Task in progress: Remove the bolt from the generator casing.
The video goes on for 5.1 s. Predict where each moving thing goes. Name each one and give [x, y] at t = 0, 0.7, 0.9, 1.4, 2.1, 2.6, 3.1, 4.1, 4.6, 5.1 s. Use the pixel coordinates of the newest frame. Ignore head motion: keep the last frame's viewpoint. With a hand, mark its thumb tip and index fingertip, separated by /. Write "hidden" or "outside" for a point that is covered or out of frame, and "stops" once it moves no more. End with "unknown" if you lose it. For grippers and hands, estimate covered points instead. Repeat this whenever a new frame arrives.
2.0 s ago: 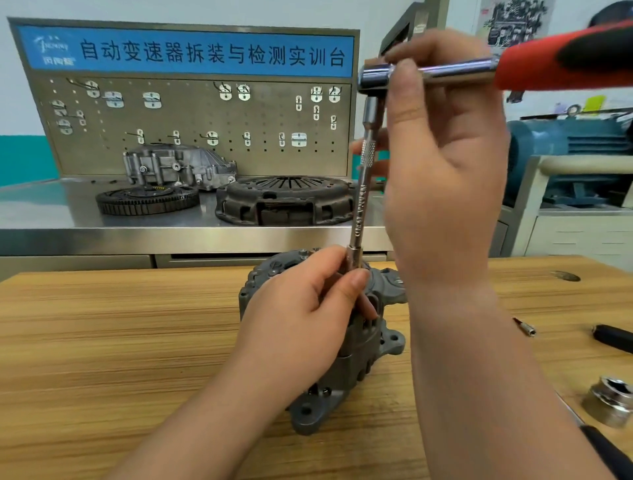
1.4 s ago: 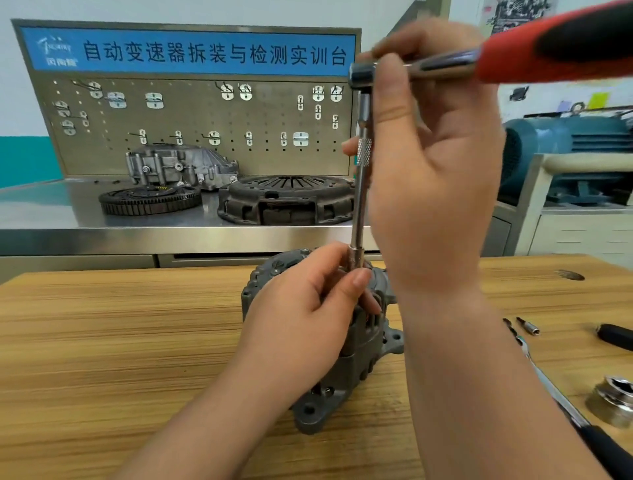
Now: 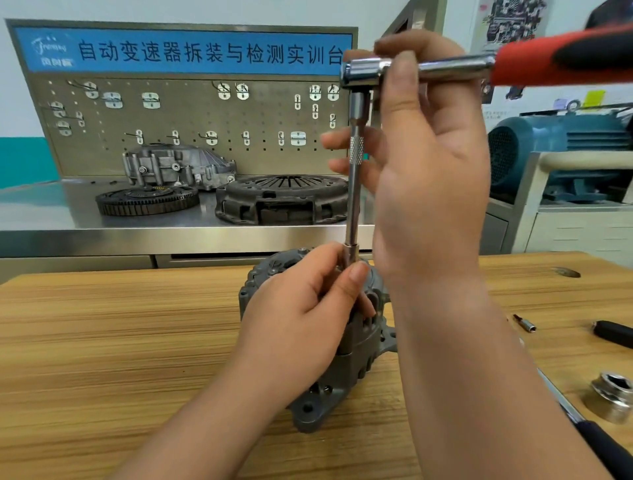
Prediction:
red-handled ratchet wrench with extension and socket: [425, 70] [434, 75] [430, 73] [415, 76] [432, 74] [420, 78] [436, 77] [432, 70] [446, 79] [426, 73]
left hand: [362, 252]/[374, 274] [366, 249]/[372, 277] [362, 263]/[366, 280] [359, 250]/[370, 281] [362, 258]/[372, 274] [362, 261]/[375, 281] [364, 258]/[376, 268] [364, 263]/[374, 273] [356, 250]/[371, 287] [362, 258]/[382, 282]
right hand: [393, 71]/[376, 58] [403, 69]/[375, 52] [402, 71]/[378, 55] [420, 72]/[388, 49] [402, 68]/[380, 54] [424, 70]/[399, 52] [407, 72]/[384, 53] [384, 76]/[378, 68] [415, 72]/[402, 61] [425, 63]/[397, 52]

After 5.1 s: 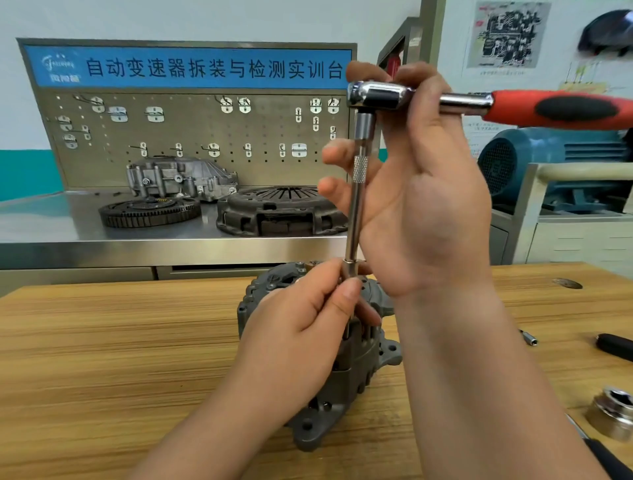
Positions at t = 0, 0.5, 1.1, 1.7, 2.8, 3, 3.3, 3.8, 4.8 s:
red-handled ratchet wrench with extension and socket: [415, 99] [428, 95] [424, 94] [432, 98] [417, 94] [427, 97] [425, 94] [422, 94] [420, 92]
left hand: [357, 274]/[378, 299] [362, 261]/[369, 298] [360, 275]/[369, 294] [363, 261]/[369, 296] [358, 273]/[374, 285] [361, 277]/[372, 292] [357, 276]/[370, 295] [360, 277]/[376, 285] [360, 272]/[374, 281]
right hand: [415, 89]/[387, 80] [395, 89]/[371, 81] [389, 90]/[367, 83] [401, 91]/[383, 83] [376, 98]/[359, 87] [395, 93]/[379, 81] [398, 90]/[374, 74] [385, 93]/[372, 75] [378, 92]/[367, 94]

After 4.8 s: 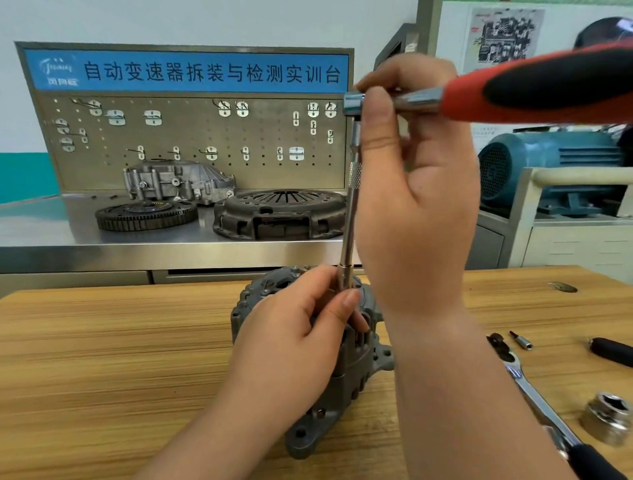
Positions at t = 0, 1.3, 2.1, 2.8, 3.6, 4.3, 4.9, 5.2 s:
red-handled ratchet wrench with extension and socket: [409, 101] [409, 101] [405, 104] [395, 94] [402, 101] [409, 102] [415, 105] [402, 99]
right hand: [367, 101]/[356, 103] [366, 105]/[358, 99] [368, 93]/[355, 89] [356, 94]/[344, 96] [370, 93]/[346, 84] [382, 94]/[357, 80] [387, 94]/[372, 60] [360, 90]/[345, 55]

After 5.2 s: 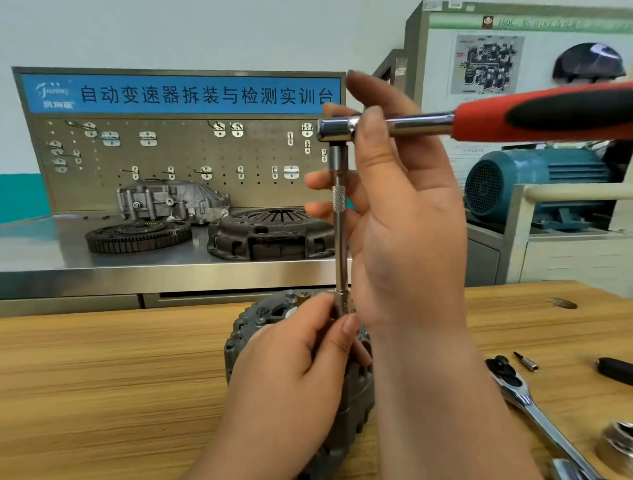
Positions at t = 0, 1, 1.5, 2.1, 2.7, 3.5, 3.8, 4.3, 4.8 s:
red-handled ratchet wrench with extension and socket: [401, 126] [395, 123] [408, 127] [407, 125] [413, 127] [405, 127] [416, 130] [405, 130] [408, 128]
right hand: [357, 117]/[341, 83] [349, 117]/[345, 93] [373, 119]/[369, 90] [365, 114]/[361, 83] [373, 112]/[360, 81] [370, 114]/[344, 91] [379, 119]/[370, 91] [374, 118]/[355, 95] [378, 116]/[351, 101]

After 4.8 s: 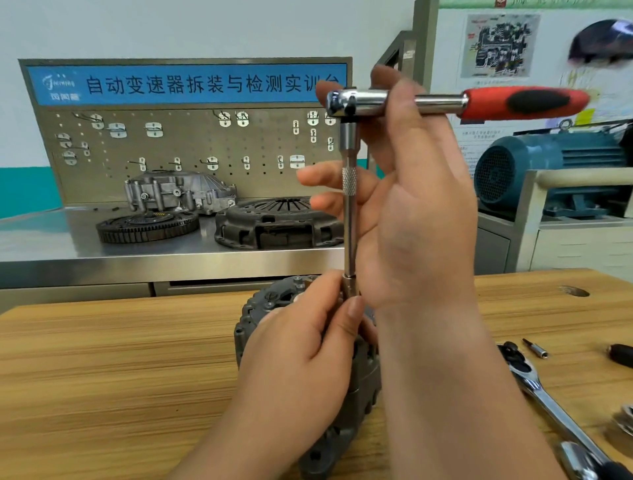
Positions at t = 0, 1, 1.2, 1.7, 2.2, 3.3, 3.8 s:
right hand: [388, 91]/[360, 77] [396, 87]/[353, 75] [365, 90]/[354, 52] [388, 87]/[364, 57] [394, 86]/[357, 63] [378, 89]/[349, 61] [390, 91]/[356, 66]

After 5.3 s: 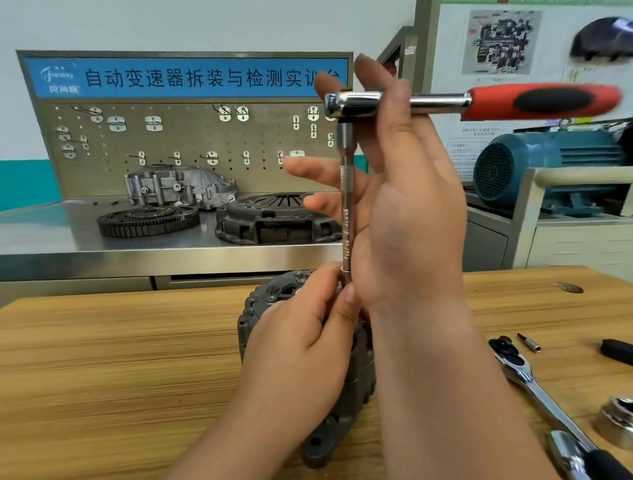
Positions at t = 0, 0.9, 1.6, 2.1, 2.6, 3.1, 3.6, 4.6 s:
red-handled ratchet wrench with extension and socket: [415, 103] [405, 101] [393, 108] [305, 32] [326, 102] [371, 41] [497, 163] [530, 329]
long thin steel bolt: hidden hidden [352, 340] [315, 270] [323, 310] [404, 323] [466, 453] outside
left hand: [364, 278]/[366, 293] [363, 284]/[370, 296] [364, 278]/[382, 269] [329, 232]/[347, 233] [332, 262]/[359, 269] [299, 235]/[327, 244] [361, 287]/[393, 311] [424, 312]/[427, 318]
right hand: [387, 90]/[348, 64] [360, 95]/[358, 48] [408, 91]/[338, 106] [346, 194]/[339, 235] [320, 323]/[333, 320] [375, 259]/[378, 264] [439, 406]/[450, 405] [519, 291]/[520, 358]

